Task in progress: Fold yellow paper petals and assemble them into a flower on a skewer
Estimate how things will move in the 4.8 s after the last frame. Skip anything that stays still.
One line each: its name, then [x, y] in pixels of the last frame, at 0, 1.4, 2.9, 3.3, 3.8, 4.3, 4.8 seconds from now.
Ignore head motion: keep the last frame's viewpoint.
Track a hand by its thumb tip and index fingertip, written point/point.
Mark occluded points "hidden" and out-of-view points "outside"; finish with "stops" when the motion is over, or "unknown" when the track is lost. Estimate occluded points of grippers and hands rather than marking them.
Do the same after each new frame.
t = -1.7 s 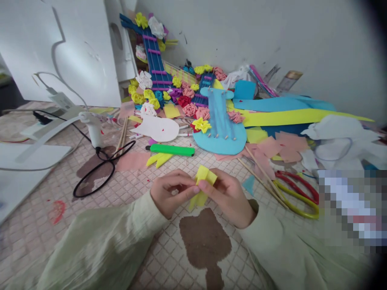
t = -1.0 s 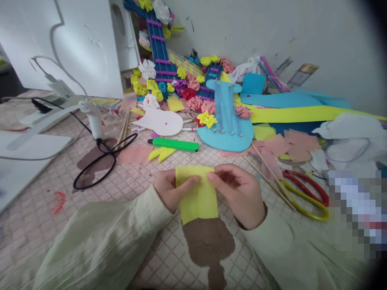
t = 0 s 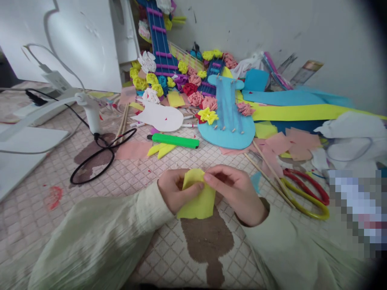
yellow paper square: [197, 196] [198, 196] [192, 188] [199, 193] [202, 199] [206, 199] [202, 197]
left hand: [205, 184]/[200, 190] [203, 188]/[200, 194] [198, 179]/[190, 190] [198, 174]/[194, 173] [199, 175]/[199, 175] [202, 183]/[197, 170] [203, 187]/[199, 173]

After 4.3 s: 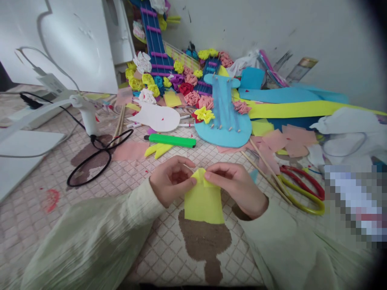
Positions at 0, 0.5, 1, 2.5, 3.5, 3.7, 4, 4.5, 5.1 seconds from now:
yellow paper square: [203, 197] [199, 195] [201, 207] [200, 207] [201, 203] [204, 195] [206, 182] [184, 188] [198, 186]
left hand: [199, 182]/[194, 169] [199, 186]/[195, 172] [202, 191]/[200, 175] [201, 190]/[198, 193] [197, 179]/[182, 188] [197, 173]/[188, 184] [202, 183]/[193, 186] [195, 181]/[190, 181] [195, 178]/[189, 178]
right hand: [205, 175]/[203, 179] [201, 181]/[197, 181] [200, 183]/[198, 185] [201, 182]/[199, 185] [204, 176]/[203, 179] [207, 172]/[205, 175] [218, 161]/[215, 165] [200, 185]/[200, 181] [209, 169]/[208, 171]

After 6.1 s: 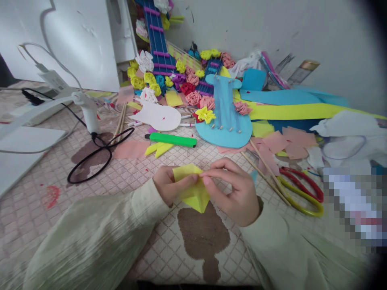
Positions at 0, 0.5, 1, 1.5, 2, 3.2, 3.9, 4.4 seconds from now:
yellow paper square: [193, 187] [195, 191] [197, 195] [197, 197] [195, 196] [192, 192] [198, 194] [199, 196]
left hand: [200, 178]/[196, 185] [201, 186]/[196, 193] [207, 191]/[199, 198] [205, 191]/[199, 198] [200, 190]/[190, 199] unknown
right hand: [208, 178]/[202, 175] [203, 177]/[201, 178] [203, 176]/[200, 178] [203, 174]/[200, 179] [201, 177]/[198, 179] [201, 184]/[199, 185] [204, 180]/[202, 180] [205, 181]/[202, 183]

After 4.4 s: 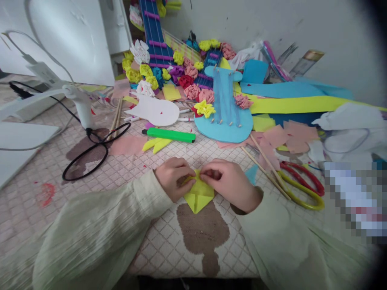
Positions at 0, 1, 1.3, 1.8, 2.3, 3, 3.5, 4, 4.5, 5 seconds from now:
yellow paper square: [198, 192] [198, 193] [198, 193] [198, 193] [197, 194] [199, 193] [199, 190] [194, 206] [194, 210] [189, 164]
left hand: [193, 179]/[195, 177] [189, 179]/[194, 175] [189, 179]/[195, 175] [192, 181]/[195, 176] [190, 178]/[194, 177] [189, 185]/[187, 184] [188, 182]/[178, 188] [189, 178]/[186, 178] [190, 177]/[188, 176] [185, 157]/[180, 162]
right hand: [204, 176]/[201, 178] [205, 176]/[196, 175] [204, 176]/[194, 175] [204, 176]/[194, 175] [199, 177]/[194, 176] [199, 175]/[195, 176] [204, 168]/[198, 167] [200, 180]/[202, 183] [202, 192]/[203, 193] [210, 164]/[206, 152]

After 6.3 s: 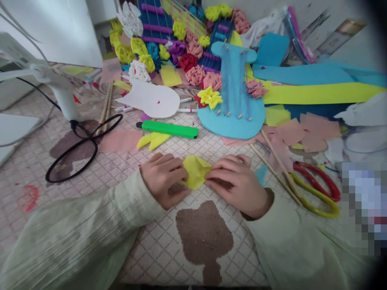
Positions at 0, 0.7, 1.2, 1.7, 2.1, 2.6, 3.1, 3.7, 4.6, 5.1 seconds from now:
yellow paper square: [196, 172] [196, 170] [196, 168] [195, 168] [196, 167] [196, 168] [197, 168] [195, 171] [204, 176] [194, 177]
left hand: [190, 187]/[185, 182] [190, 186]/[189, 184] [189, 181]/[188, 184] [189, 178]/[182, 182] [190, 177]/[181, 182] [188, 177]/[178, 182] [188, 178]/[175, 183] [187, 179]/[169, 181] [194, 175]/[196, 181] [185, 164]/[191, 162]
right hand: [207, 179]/[207, 182] [207, 180]/[208, 181] [206, 178]/[208, 180] [205, 177]/[209, 181] [204, 176]/[210, 181] [203, 176]/[213, 177] [208, 176]/[216, 177] [209, 166]/[204, 155] [216, 161]/[211, 160] [215, 177]/[208, 179]

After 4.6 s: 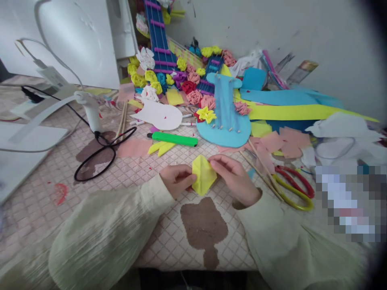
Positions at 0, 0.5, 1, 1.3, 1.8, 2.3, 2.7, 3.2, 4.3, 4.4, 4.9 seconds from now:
yellow paper square: [203, 175] [195, 176] [197, 176] [197, 174] [197, 175] [197, 175] [197, 175] [198, 175] [195, 174] [195, 174] [198, 175]
left hand: [195, 175]/[197, 180] [188, 165]/[192, 165] [188, 183]/[189, 182] [191, 183]/[189, 181] [189, 183]/[187, 183] [188, 182]/[187, 182] [191, 179]/[186, 182] [192, 178]/[185, 182] [190, 178]/[179, 181] stops
right hand: [212, 162]/[209, 162] [212, 176]/[207, 177] [206, 181]/[204, 180] [206, 181]/[204, 182] [205, 183]/[205, 182] [206, 182]/[206, 185] [206, 180]/[208, 185] [206, 180]/[211, 187] [202, 181]/[199, 185] [201, 184]/[197, 190] [215, 186]/[209, 192]

